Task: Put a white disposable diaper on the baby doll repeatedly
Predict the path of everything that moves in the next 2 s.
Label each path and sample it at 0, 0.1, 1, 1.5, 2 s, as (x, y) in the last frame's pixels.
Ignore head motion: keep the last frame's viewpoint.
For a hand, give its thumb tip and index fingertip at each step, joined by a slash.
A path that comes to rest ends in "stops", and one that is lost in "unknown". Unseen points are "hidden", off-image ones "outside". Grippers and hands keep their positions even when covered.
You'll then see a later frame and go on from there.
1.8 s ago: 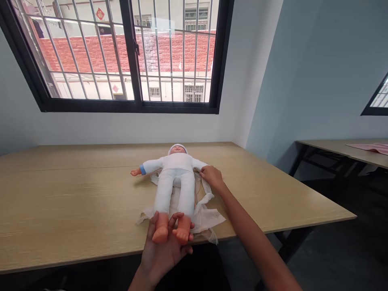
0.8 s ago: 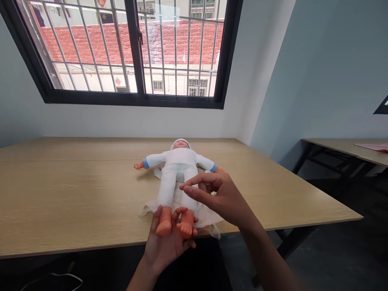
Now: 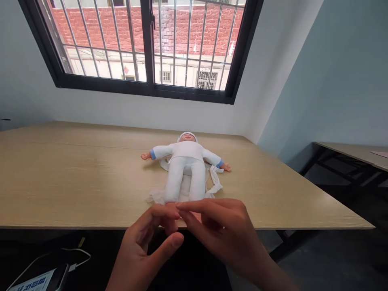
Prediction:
left hand: (183, 232)/(177, 223) (182, 226)/(178, 226) (170, 220)/(163, 244) (143, 237)/(140, 238) (122, 226)/(116, 232)
right hand: (187, 218)/(175, 210) (186, 222)/(174, 214) (193, 231)/(183, 218) (206, 220)/(198, 215) (218, 214)/(215, 209)

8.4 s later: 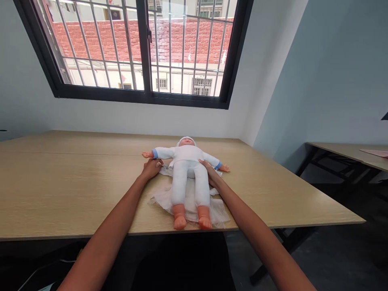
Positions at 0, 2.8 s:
left hand: (160, 167)/(164, 165) (164, 171)/(159, 173)

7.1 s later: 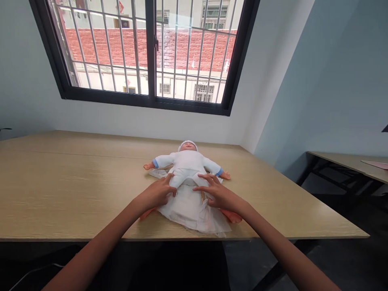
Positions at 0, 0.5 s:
right hand: (213, 199)/(194, 192) (221, 201)/(204, 195)

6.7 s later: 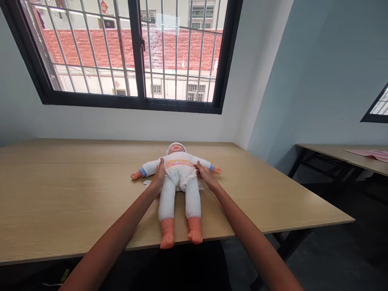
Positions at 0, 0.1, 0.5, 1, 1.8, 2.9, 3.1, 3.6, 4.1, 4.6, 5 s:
right hand: (195, 161)/(191, 169) (195, 166)/(195, 168) (197, 188)/(199, 183) (201, 175)/(203, 174) (204, 173)/(201, 161) (206, 165)/(205, 158) (205, 164)/(205, 158) (205, 164)/(206, 159) (197, 164)/(200, 158) (206, 152)/(202, 155) (207, 154)/(203, 157)

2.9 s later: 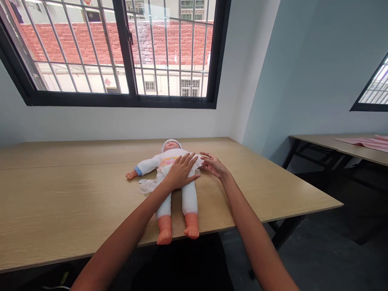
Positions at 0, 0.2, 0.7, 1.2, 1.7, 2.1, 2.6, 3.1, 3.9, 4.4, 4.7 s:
white disposable diaper: (169, 170) (169, 170) (172, 171) (173, 170) (172, 171) (170, 170) (176, 171) (179, 170) (181, 168) (177, 172) (175, 174)
left hand: (200, 175)/(199, 162) (200, 176)/(196, 172) (202, 175)/(197, 177) (205, 179)/(200, 179) (204, 180)/(201, 176) (202, 175)/(196, 166) (151, 176)/(150, 176) (144, 183)/(140, 182) (147, 170)/(144, 174) (161, 161)/(158, 163) (165, 161)/(161, 164)
right hand: (201, 161)/(201, 154) (201, 160)/(200, 153) (200, 160)/(201, 155) (192, 160)/(196, 154) (201, 147)/(197, 151) (202, 150)/(199, 153) (200, 152)/(198, 155) (148, 194)/(141, 185) (155, 170)/(152, 173) (159, 173)/(162, 165) (164, 165)/(163, 165)

